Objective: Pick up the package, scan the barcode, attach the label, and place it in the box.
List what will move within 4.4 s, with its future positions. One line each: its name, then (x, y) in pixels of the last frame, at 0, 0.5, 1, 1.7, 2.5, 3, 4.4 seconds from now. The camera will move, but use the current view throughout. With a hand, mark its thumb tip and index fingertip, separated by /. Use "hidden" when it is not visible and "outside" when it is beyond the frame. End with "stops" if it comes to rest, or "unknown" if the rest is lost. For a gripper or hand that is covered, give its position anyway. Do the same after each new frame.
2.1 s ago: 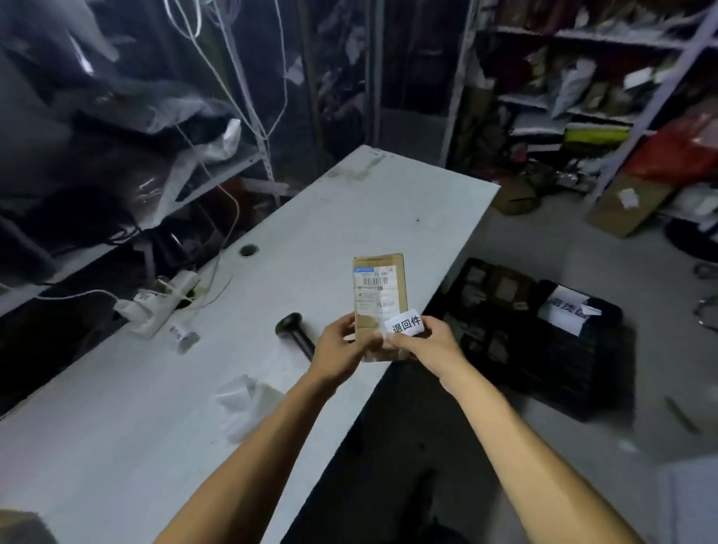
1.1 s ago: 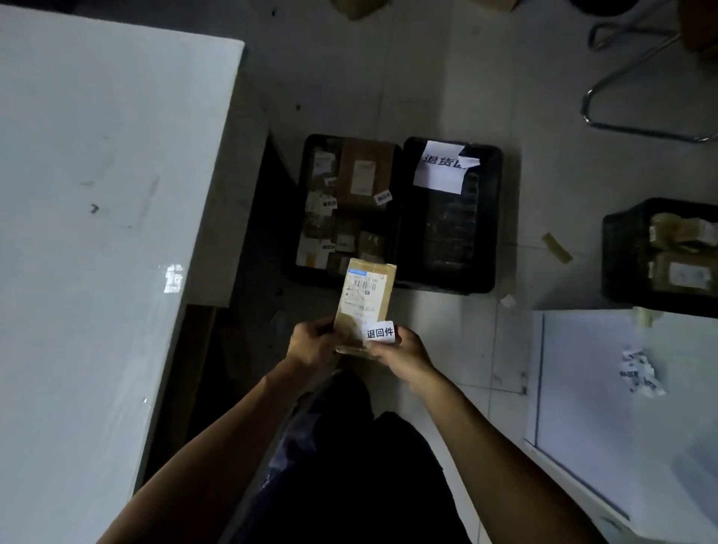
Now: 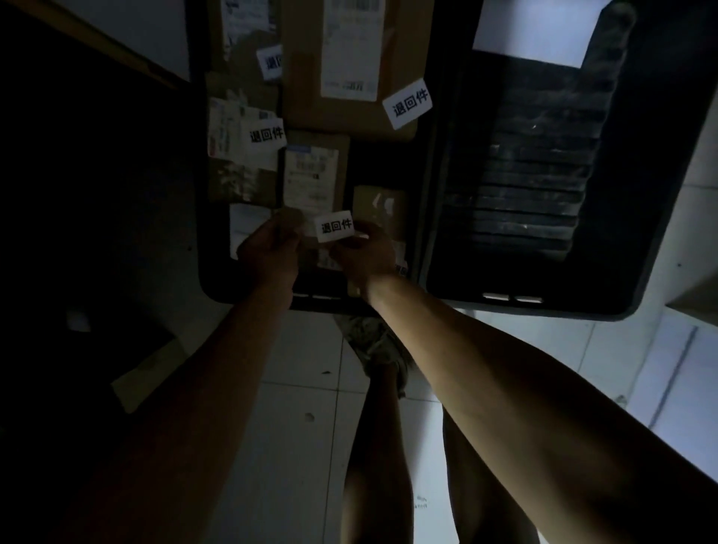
small flat brown package: (313, 188) (293, 213) stops
left hand: (294, 234)/(285, 221) (264, 338)/(282, 329) unknown
right hand: (328, 248)/(350, 228) (421, 369)/(418, 350) unknown

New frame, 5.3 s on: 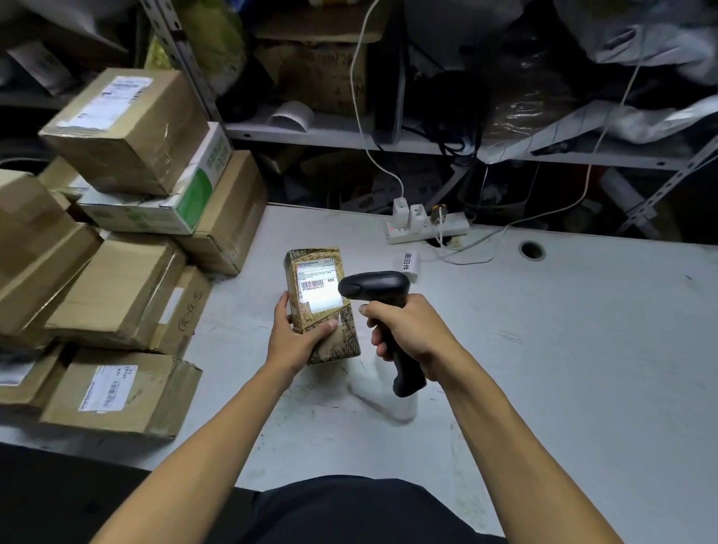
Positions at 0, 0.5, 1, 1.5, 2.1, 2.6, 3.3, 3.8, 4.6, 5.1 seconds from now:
black-and-yellow patterned box: (321, 304) (319, 304) (312, 299) (310, 302) (310, 302) (310, 302) (310, 302) (313, 302) outside outside
black barcode scanner: (388, 320) (401, 318) (469, 356) (479, 398) stops
white label backing strip: (381, 395) (381, 395) (381, 395) (392, 377) (401, 349) (391, 369) (368, 394) stops
white return sticker: hidden hidden hidden hidden (447, 334) (427, 340) (327, 321) (326, 315) outside outside
left hand: (339, 323)/(293, 290) (337, 322)/(290, 290) (347, 319)/(325, 286) (424, 356)/(412, 329) (436, 358)/(424, 320) (399, 349)/(408, 354) (318, 323)/(322, 311) (304, 327)/(291, 290) outside outside
right hand: (365, 312)/(371, 326) (378, 306)/(385, 322) (450, 343)/(453, 354) (479, 363)/(508, 355) (435, 339)/(433, 328) (404, 340)/(410, 342) (354, 308)/(340, 334) (318, 325)/(347, 313) outside outside

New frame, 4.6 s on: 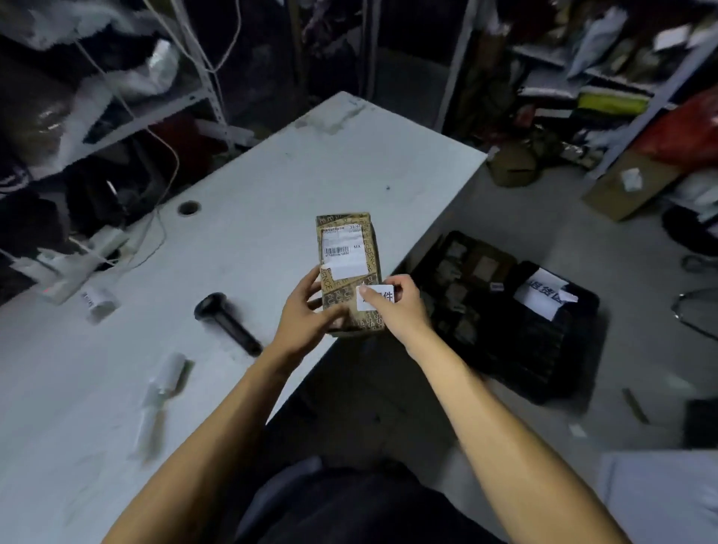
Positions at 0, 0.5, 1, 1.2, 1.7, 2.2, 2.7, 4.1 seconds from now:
black-and-yellow patterned box: (349, 274) (473, 309) (466, 295) (448, 306) (434, 312) (440, 306) (440, 306) hidden
white return sticker: (376, 296) (506, 324) (489, 291) (468, 303) (453, 308) (452, 309) (452, 309) hidden
left hand: (349, 307)/(331, 263) (470, 318)/(447, 295) (458, 283)/(450, 295) (440, 302)/(433, 306) (427, 308)/(425, 313) (449, 292)/(439, 295) (491, 228)/(490, 231) outside
right hand: (360, 287)/(380, 284) (471, 343)/(507, 322) (480, 304)/(502, 283) (465, 314)/(477, 302) (450, 316)/(466, 316) (476, 310)/(480, 310) (504, 228)/(502, 229) outside

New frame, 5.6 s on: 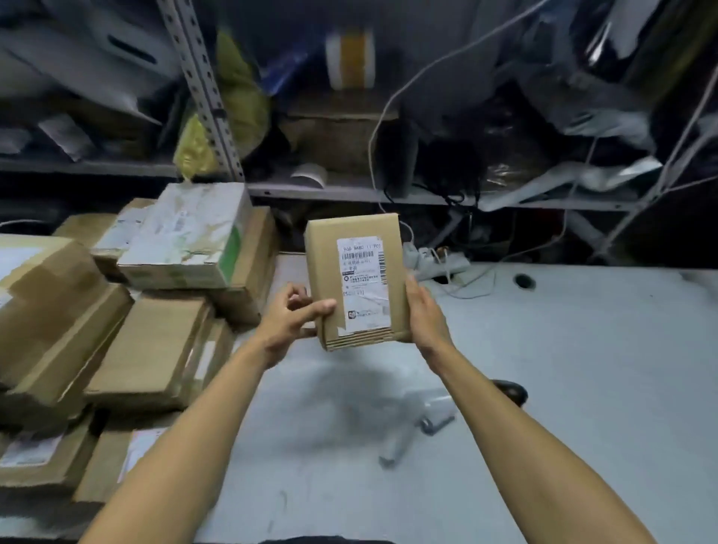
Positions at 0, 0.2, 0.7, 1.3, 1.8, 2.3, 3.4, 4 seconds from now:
brown cardboard box with shipping label: (357, 280) (417, 330) (388, 326) (356, 326) (349, 334) (342, 339) stops
black barcode scanner: (508, 394) (519, 426) (492, 358) (452, 322) (486, 349) (521, 426) (517, 416) (517, 416)
white label backing strip: (417, 423) (417, 423) (417, 423) (417, 423) (417, 423) (418, 437) (456, 382) (438, 390)
white return sticker: hidden hidden hidden hidden hidden hidden (486, 373) (453, 384)
left hand: (335, 310)/(304, 303) (393, 357)/(362, 352) (371, 349)/(345, 353) (341, 345)/(323, 356) (336, 347)/(315, 347) (454, 426)/(465, 409) (472, 387)/(466, 367) (427, 384)/(435, 386)
right hand: (408, 279)/(402, 285) (496, 374)/(541, 387) (474, 358)/(476, 364) (434, 325)/(444, 334) (474, 351)/(475, 359) (503, 418)/(528, 421) (484, 380)/(471, 365) (446, 394)/(449, 385)

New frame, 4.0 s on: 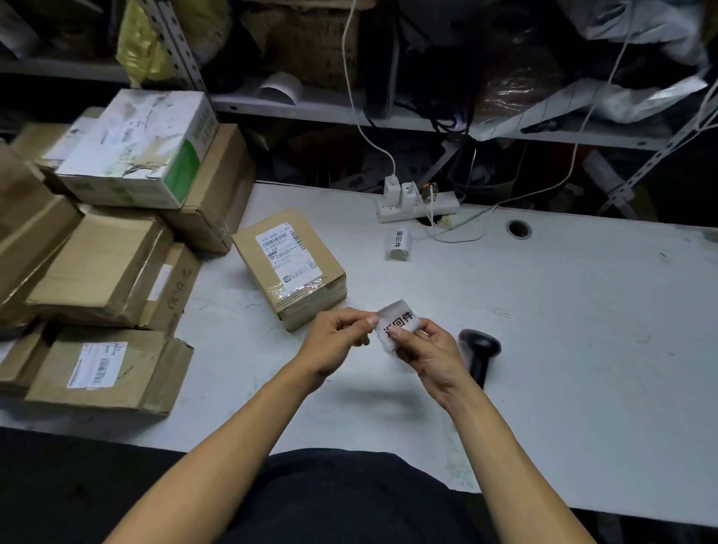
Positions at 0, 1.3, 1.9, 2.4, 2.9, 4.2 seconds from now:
brown cardboard box with shipping label: (289, 268) (297, 248) outside outside outside outside
white label backing strip: (393, 330) (376, 337) stops
white return sticker: (398, 322) (349, 268) outside outside outside outside
left hand: (371, 321)/(379, 323) (304, 285)/(259, 223) outside/(698, 438) outside outside outside
right hand: (388, 331)/(396, 323) (323, 283)/(337, 262) outside outside outside outside

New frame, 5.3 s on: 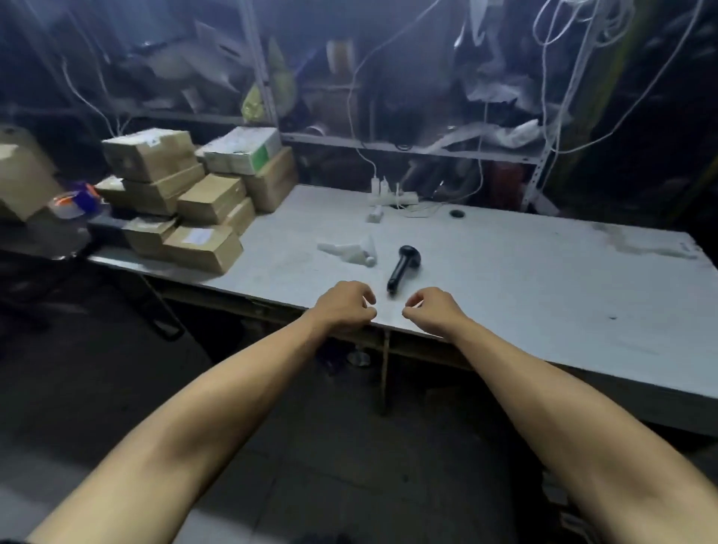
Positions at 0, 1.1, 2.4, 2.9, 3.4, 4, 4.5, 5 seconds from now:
white and green box: (240, 149) (240, 149) (328, 192) (342, 210) (315, 198) (306, 198) (307, 202) (306, 208)
black barcode scanner: (403, 267) (403, 267) (403, 267) (402, 271) (353, 186) (351, 185) (357, 189) (362, 191)
left hand: (369, 311)/(373, 304) (237, 165)/(230, 161) (313, 198)/(312, 199) (327, 193)/(323, 191) (315, 167)/(313, 165) (310, 168)/(310, 164) (309, 170)/(309, 168) (309, 174)/(306, 176)
right hand: (407, 313)/(406, 312) (269, 168)/(269, 171) (381, 182)/(384, 186) (391, 258)/(396, 267) (350, 193)/(355, 193) (351, 194)/(356, 189) (355, 196)/(359, 195) (360, 198)/(366, 197)

